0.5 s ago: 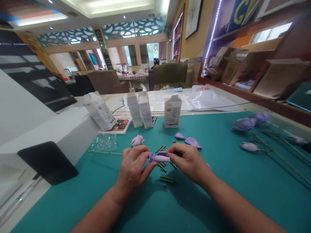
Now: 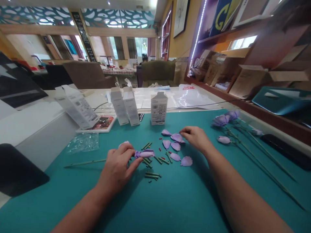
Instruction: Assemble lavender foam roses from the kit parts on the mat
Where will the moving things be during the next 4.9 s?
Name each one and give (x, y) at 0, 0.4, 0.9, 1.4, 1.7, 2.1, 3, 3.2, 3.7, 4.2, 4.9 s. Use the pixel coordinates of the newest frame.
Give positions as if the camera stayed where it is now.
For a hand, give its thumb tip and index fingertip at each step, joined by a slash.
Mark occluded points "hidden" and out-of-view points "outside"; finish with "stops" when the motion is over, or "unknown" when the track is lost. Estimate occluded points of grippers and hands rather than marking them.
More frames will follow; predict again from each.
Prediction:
lavender rose with long green stem: (138, 154) (139, 155) (138, 155) (139, 157) (139, 157) (140, 159) (140, 160) (141, 160) (141, 160) (139, 157) (138, 158)
lavender petal: (175, 157) (175, 157) (173, 158) (172, 148) (172, 142) (153, 148) (148, 157) (148, 156) (148, 157) hidden hidden
left hand: (140, 157)/(137, 158) (141, 157)/(137, 158) (140, 157)/(137, 159) (141, 161)/(136, 161) (141, 161)/(137, 162) (142, 163)/(138, 163) (143, 165)/(139, 164) (143, 164)/(139, 165) (142, 163)/(138, 163) (141, 160)/(137, 160) (141, 161)/(137, 161)
right hand: (182, 133)/(179, 135) (179, 138)/(176, 140) (175, 157)/(176, 157) (179, 153)/(173, 153) (169, 145)/(169, 147) (158, 149)/(155, 151) (154, 153)/(153, 158) (154, 153)/(152, 158) (158, 153)/(150, 153) (183, 137)/(177, 135) (183, 140)/(179, 137)

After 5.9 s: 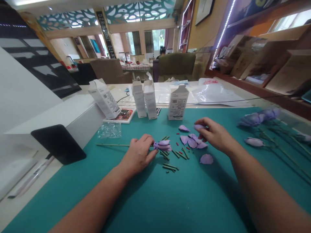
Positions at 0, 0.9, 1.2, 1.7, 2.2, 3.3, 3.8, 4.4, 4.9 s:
lavender petal: (199, 127) (164, 145) (163, 145) (163, 146) (162, 147) (164, 145) hidden hidden hidden
left hand: (156, 150)/(155, 147) (157, 148)/(159, 141) (157, 148)/(159, 141) (158, 148)/(159, 142) (157, 149)/(159, 144) (157, 147)/(160, 141) (157, 147)/(159, 141) (151, 144)/(154, 144) (150, 144)/(152, 145)
right hand: (196, 128)/(194, 126) (166, 146)/(173, 152) (164, 147)/(171, 154) (164, 147)/(170, 154) (164, 148)/(169, 155) (163, 150)/(164, 138) (164, 148)/(166, 141) (173, 136)/(172, 131) (183, 136)/(181, 134)

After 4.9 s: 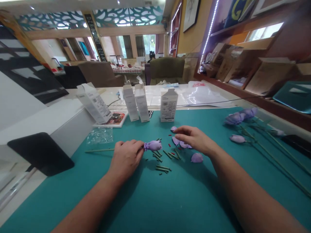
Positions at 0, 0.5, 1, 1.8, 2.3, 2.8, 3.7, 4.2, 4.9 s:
lavender petal: hidden hidden hidden (192, 141) (171, 149) (151, 145) (151, 146) (151, 147) hidden
left hand: (142, 147)/(144, 148) (143, 147)/(143, 151) (142, 146)/(143, 150) (139, 146)/(139, 145) (148, 150)/(148, 141) (147, 149)/(147, 142) (147, 149)/(146, 144) (147, 149)/(146, 146) (146, 148)/(144, 144)
right hand: (174, 137)/(172, 135) (162, 144)/(160, 147) (161, 144)/(160, 147) (194, 143)/(195, 145) (169, 151)/(171, 153) (153, 146)/(163, 153) (153, 149)/(161, 156) (152, 150)/(159, 157) (197, 161)/(195, 156)

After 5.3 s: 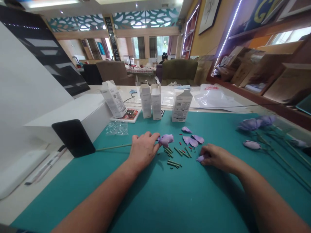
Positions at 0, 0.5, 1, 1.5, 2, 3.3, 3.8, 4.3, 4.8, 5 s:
lavender rose with long green stem: (160, 140) (161, 140) (171, 141) (173, 142) (172, 142) (171, 143) (170, 144) (170, 146) (168, 141) (168, 141)
lavender petal: (203, 158) (197, 142) (198, 140) (186, 137) (178, 140) (176, 140) (176, 142) (176, 144) hidden hidden
left hand: (160, 142)/(159, 138) (161, 143)/(159, 139) (171, 146)/(170, 142) (175, 149)/(170, 147) (173, 147)/(169, 147) (171, 148)/(167, 147) (170, 149)/(167, 148) (171, 151)/(168, 149) (168, 147)/(166, 142) (169, 146)/(166, 145)
right hand: (203, 161)/(202, 159) (194, 145)/(189, 139) (199, 139)/(193, 139) (184, 135)/(184, 140) (180, 133)/(182, 140) (179, 146)/(180, 146) (178, 147)/(181, 148) (178, 147)/(180, 149) (206, 134)/(203, 133) (200, 139)/(199, 135)

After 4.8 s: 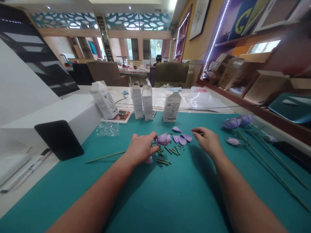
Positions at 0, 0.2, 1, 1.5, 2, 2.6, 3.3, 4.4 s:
lavender rose with long green stem: (158, 140) (158, 140) (156, 141) (156, 141) (157, 143) (156, 144) (156, 145) (157, 147)
lavender petal: (187, 137) (187, 137) (186, 133) (172, 140) (165, 143) (165, 144) (164, 145) hidden
left hand: (158, 146)/(156, 142) (158, 145)/(156, 144) (156, 147)/(156, 144) (156, 147)/(155, 143) (158, 149)/(155, 144) (156, 150)/(156, 146) (157, 151)/(155, 149) (149, 150)/(152, 151)
right hand: (194, 133)/(191, 132) (189, 138)/(188, 134) (186, 135)/(187, 137) (172, 141)/(176, 145) (164, 144)/(170, 149) (164, 145)/(169, 150) (164, 146)/(169, 152) (179, 140)/(174, 137)

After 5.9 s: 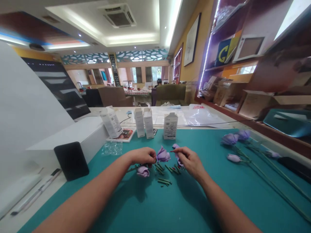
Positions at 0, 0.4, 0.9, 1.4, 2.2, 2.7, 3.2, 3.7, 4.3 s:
lavender rose with long green stem: (158, 157) (160, 158) (160, 155) (163, 157) (164, 158) (165, 159) stops
lavender petal: (176, 148) (180, 151) (182, 149) (177, 152) (169, 157) (170, 158) (170, 159) (169, 160) hidden
left hand: (154, 164)/(154, 163) (158, 165)/(160, 158) (159, 160)/(160, 160) (164, 159)/(162, 162) (164, 160)/(163, 162) (166, 162)/(164, 163) stops
right hand: (177, 152)/(173, 152) (179, 150)/(178, 142) (180, 152)/(182, 153) (177, 155)/(176, 151) (173, 158)/(172, 158) (174, 159)/(174, 160) (174, 159)/(174, 161) (173, 160)/(173, 162) (180, 150)/(181, 158)

